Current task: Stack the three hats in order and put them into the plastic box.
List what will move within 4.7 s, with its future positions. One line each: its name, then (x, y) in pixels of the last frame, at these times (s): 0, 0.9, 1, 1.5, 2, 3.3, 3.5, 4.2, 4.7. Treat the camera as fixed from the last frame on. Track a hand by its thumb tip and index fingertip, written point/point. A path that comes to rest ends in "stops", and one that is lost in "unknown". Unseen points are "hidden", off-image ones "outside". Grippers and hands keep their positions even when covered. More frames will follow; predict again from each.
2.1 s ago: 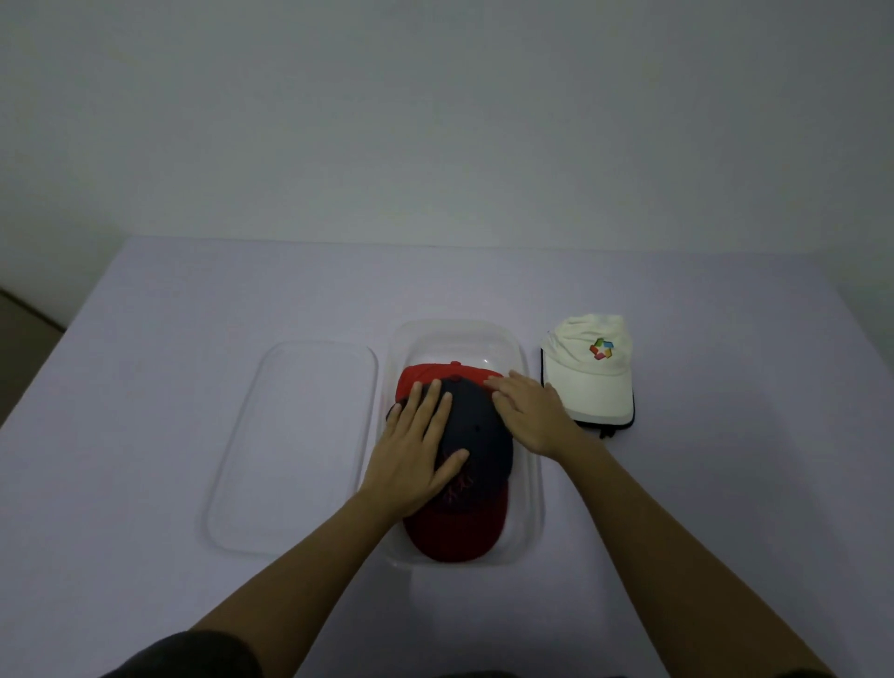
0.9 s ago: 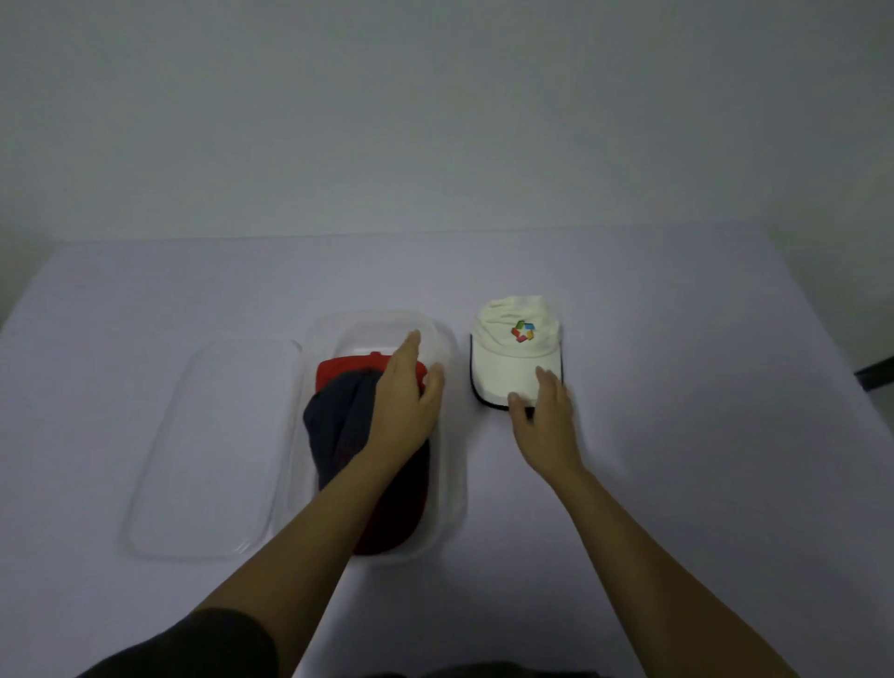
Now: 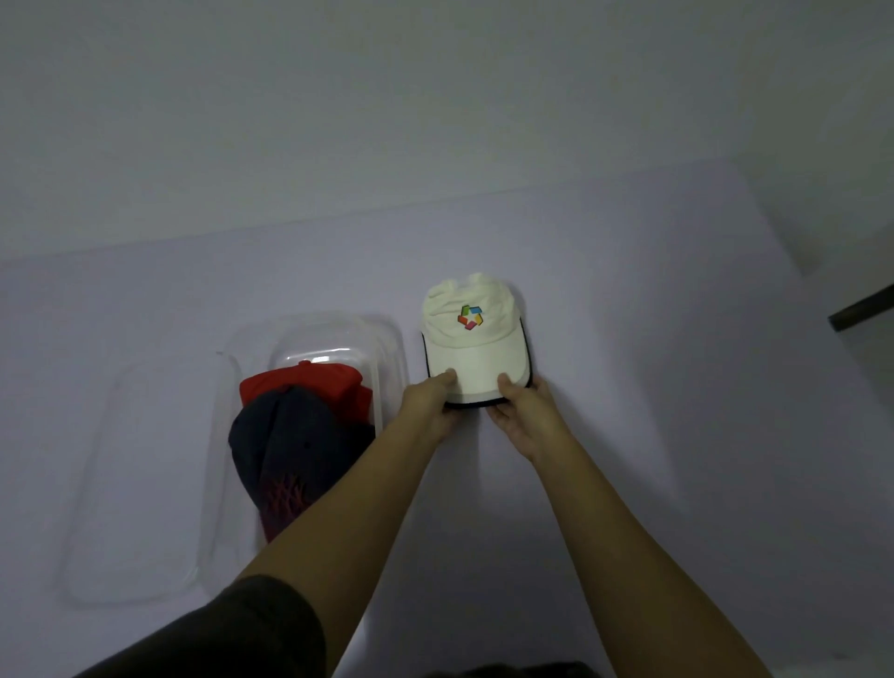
white cap with colorful logo: (474, 337) (309, 275) (276, 274) (168, 257) (234, 279) (293, 334) (293, 335) (291, 348) (297, 346)
navy cap with dark red brim: (291, 461) (291, 461) (291, 461) (291, 461) (292, 483) stops
red cap: (310, 382) (310, 382) (310, 382) (310, 382) (277, 379) (296, 386) stops
left hand: (461, 378)/(455, 380) (231, 315)/(293, 289) (195, 311)/(269, 289) (113, 313)/(159, 261) (189, 312)/(234, 276) (256, 378)/(259, 337) (259, 378)/(250, 323) (242, 360)/(248, 356) (254, 347)/(262, 341)
right hand: (494, 380)/(504, 368) (340, 349)/(359, 308) (315, 349)/(336, 307) (284, 337)/(315, 334) (252, 444)/(296, 352) (299, 335)/(334, 325) (293, 336)/(331, 324) (302, 350)/(331, 332) (314, 333)/(323, 323)

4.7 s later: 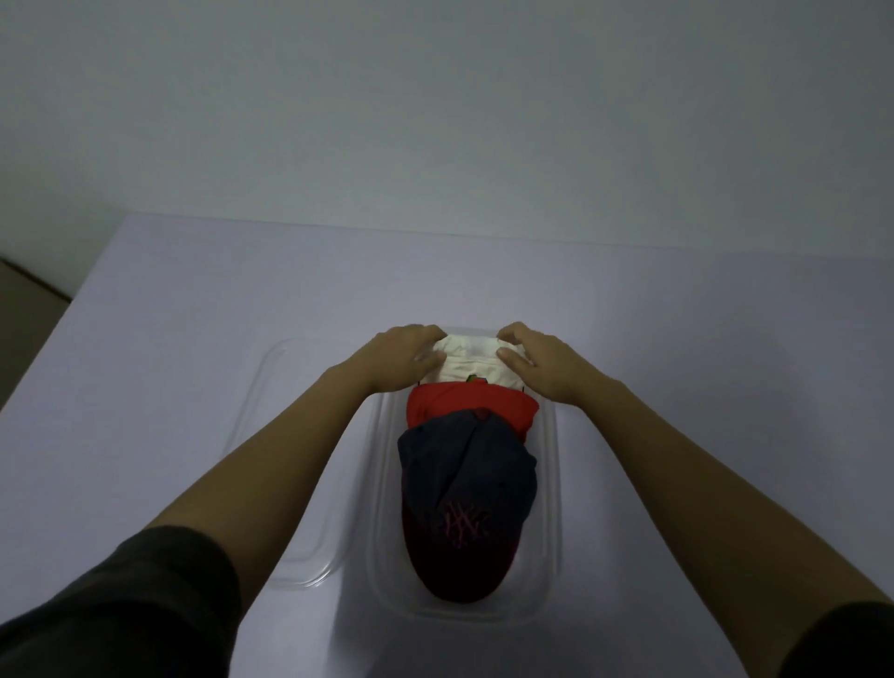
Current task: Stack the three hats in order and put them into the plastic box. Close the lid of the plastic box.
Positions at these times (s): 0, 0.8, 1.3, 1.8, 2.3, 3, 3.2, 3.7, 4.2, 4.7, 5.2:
clear plastic lid: (299, 459) (299, 459) (299, 459) (299, 459) (299, 459) (299, 459) (299, 459) (299, 459) (297, 450) (281, 460) (417, 457)
left hand: (442, 353)/(441, 348) (436, 382)/(436, 362) (431, 382)/(417, 359) (434, 370)/(430, 350) (445, 360)/(435, 338) (428, 341)/(425, 341) (424, 359)/(425, 339) (435, 401)/(421, 364) (245, 486)/(182, 488) (208, 478)/(183, 467) (340, 468)/(315, 430)
right hand: (502, 352)/(501, 344) (505, 388)/(496, 392) (504, 427)/(531, 391) (489, 393)/(513, 350) (482, 367)/(498, 341) (515, 357)/(517, 354) (522, 374)/(515, 359) (499, 423)/(517, 383) (541, 526)/(561, 481) (545, 522)/(556, 484) (578, 491)/(535, 477)

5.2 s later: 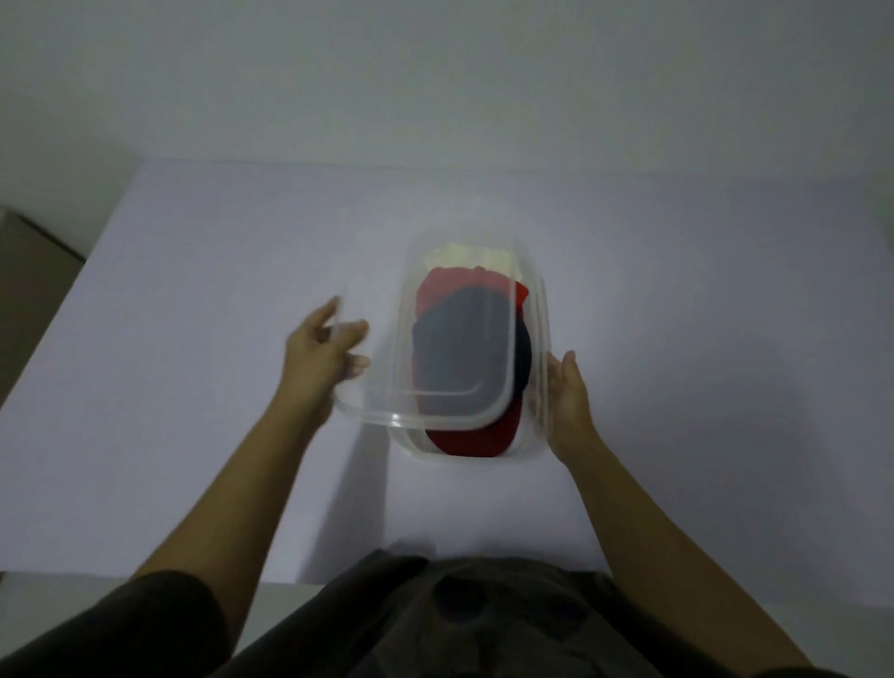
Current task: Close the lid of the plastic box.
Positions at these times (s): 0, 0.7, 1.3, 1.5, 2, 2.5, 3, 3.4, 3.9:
white cap with colorful logo: (469, 259) (469, 259) (469, 259) (469, 259) (469, 259) (490, 244) (593, 219) (616, 193) (589, 180)
clear plastic lid: (429, 328) (474, 328) (470, 337) (470, 339) (473, 340) (474, 330) (508, 292) (536, 187) (517, 157)
clear plastic box: (469, 351) (469, 351) (469, 351) (469, 351) (469, 351) (473, 345) (506, 307) (533, 210) (514, 179)
navy cap with dark red brim: (471, 366) (471, 366) (471, 366) (471, 366) (471, 366) (471, 361) (494, 312) (511, 208) (497, 174)
red cap: (468, 280) (468, 280) (468, 280) (468, 280) (468, 280) (478, 266) (571, 237) (588, 197) (563, 176)
left hand: (365, 328)/(341, 306) (422, 340)/(398, 310) (412, 345)/(392, 318) (411, 346)/(393, 317) (417, 349)/(394, 321) (416, 327)/(390, 305) (464, 226)/(460, 203) (439, 189)/(405, 208) (441, 191)/(416, 186)
right hand: (567, 350)/(531, 351) (543, 327)/(557, 314) (536, 336)/(549, 322) (535, 340)/(548, 324) (537, 343)/(552, 329) (542, 337)/(557, 323) (634, 221)/(641, 229) (624, 203)/(644, 213) (589, 190)/(606, 201)

